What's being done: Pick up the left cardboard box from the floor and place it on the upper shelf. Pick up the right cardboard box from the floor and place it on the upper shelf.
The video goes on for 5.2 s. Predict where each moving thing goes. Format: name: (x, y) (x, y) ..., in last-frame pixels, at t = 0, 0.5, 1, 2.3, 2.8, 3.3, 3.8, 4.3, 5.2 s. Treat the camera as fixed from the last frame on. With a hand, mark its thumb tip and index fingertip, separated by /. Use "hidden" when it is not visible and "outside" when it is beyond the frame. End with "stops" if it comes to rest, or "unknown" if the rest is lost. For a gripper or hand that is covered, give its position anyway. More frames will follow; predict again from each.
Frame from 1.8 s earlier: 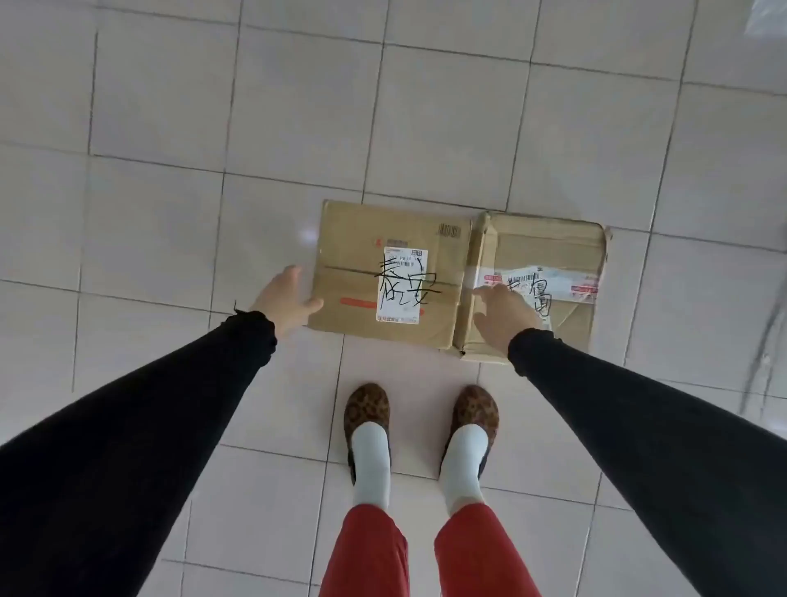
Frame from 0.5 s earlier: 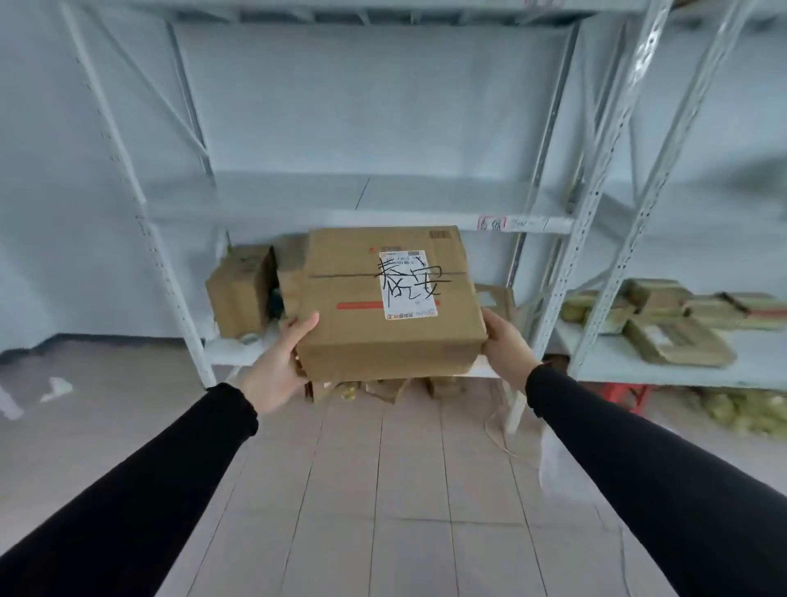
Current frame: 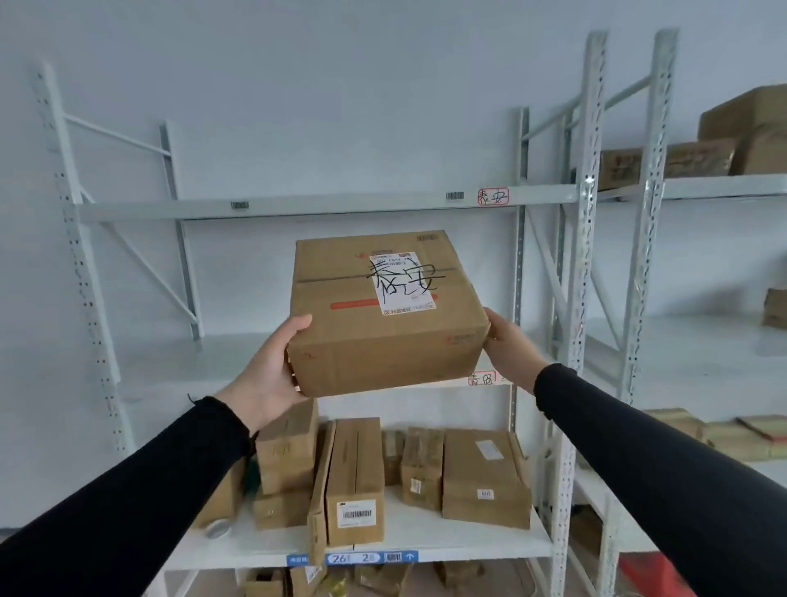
brown cardboard box with red stripe: (385, 310) (379, 230) (415, 171) (446, 162) (448, 166) (448, 169) (445, 170) (445, 170) hidden
left hand: (316, 319)/(327, 321) (318, 224)/(328, 233) (368, 162)/(373, 172) (415, 159)/(401, 153) (420, 169)/(408, 158) (420, 173)/(409, 164) (403, 180)/(399, 164) (363, 298)/(366, 280) outside
right hand: (486, 335)/(461, 322) (462, 252)/(451, 248) (494, 200)/(488, 189) (501, 156)/(495, 167) (485, 175)/(493, 173) (485, 180)/(491, 182) (480, 179)/(481, 167) (434, 293)/(436, 278) outside

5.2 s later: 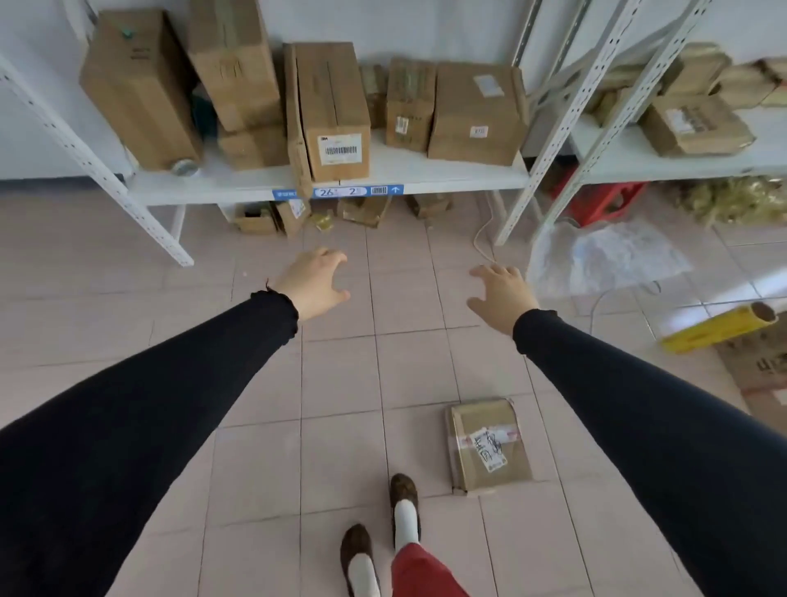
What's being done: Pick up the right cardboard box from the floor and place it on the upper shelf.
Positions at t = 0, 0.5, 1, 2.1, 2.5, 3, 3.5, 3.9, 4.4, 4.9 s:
flat cardboard box with white and red tape: (488, 444) (488, 444) (488, 444) (483, 438) (502, 426) (541, 204) outside outside outside outside
left hand: (348, 293)/(342, 261) (415, 455)/(408, 427) (472, 490)/(457, 468) (465, 463)/(451, 463) (482, 446)/(460, 447) (520, 253)/(470, 241) outside outside outside outside
right hand: (475, 298)/(475, 273) (509, 446)/(503, 423) (554, 475)/(548, 458) (527, 459)/(519, 456) (563, 450)/(548, 449) (666, 245)/(637, 232) outside outside outside outside

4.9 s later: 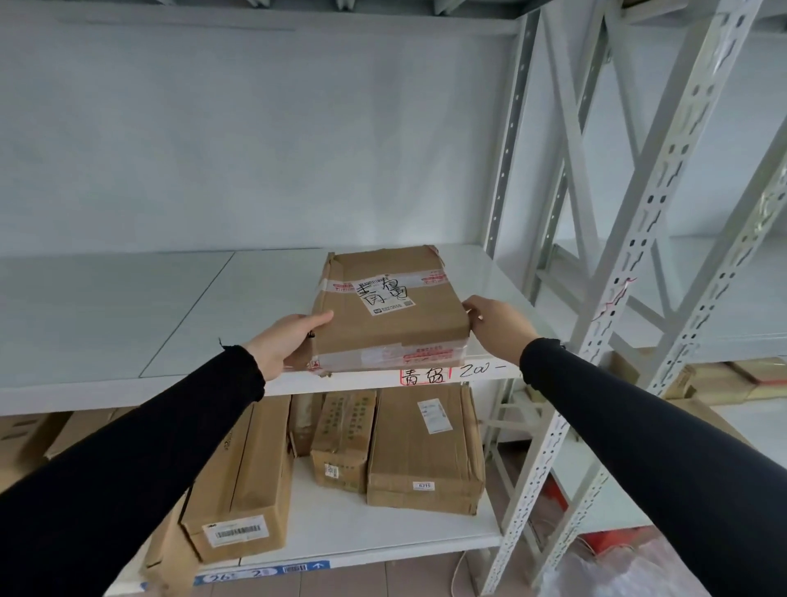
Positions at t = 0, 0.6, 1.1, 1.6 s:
flat cardboard box with white and red tape: (389, 308) (390, 308) (386, 280) (386, 276)
left hand: (337, 312)/(340, 328) (337, 311)/(336, 299) (341, 285)/(341, 285) (336, 275)/(333, 279)
right hand: (479, 312)/(461, 311) (450, 350)/(459, 325) (440, 312)/(447, 303) (435, 309)/(447, 290)

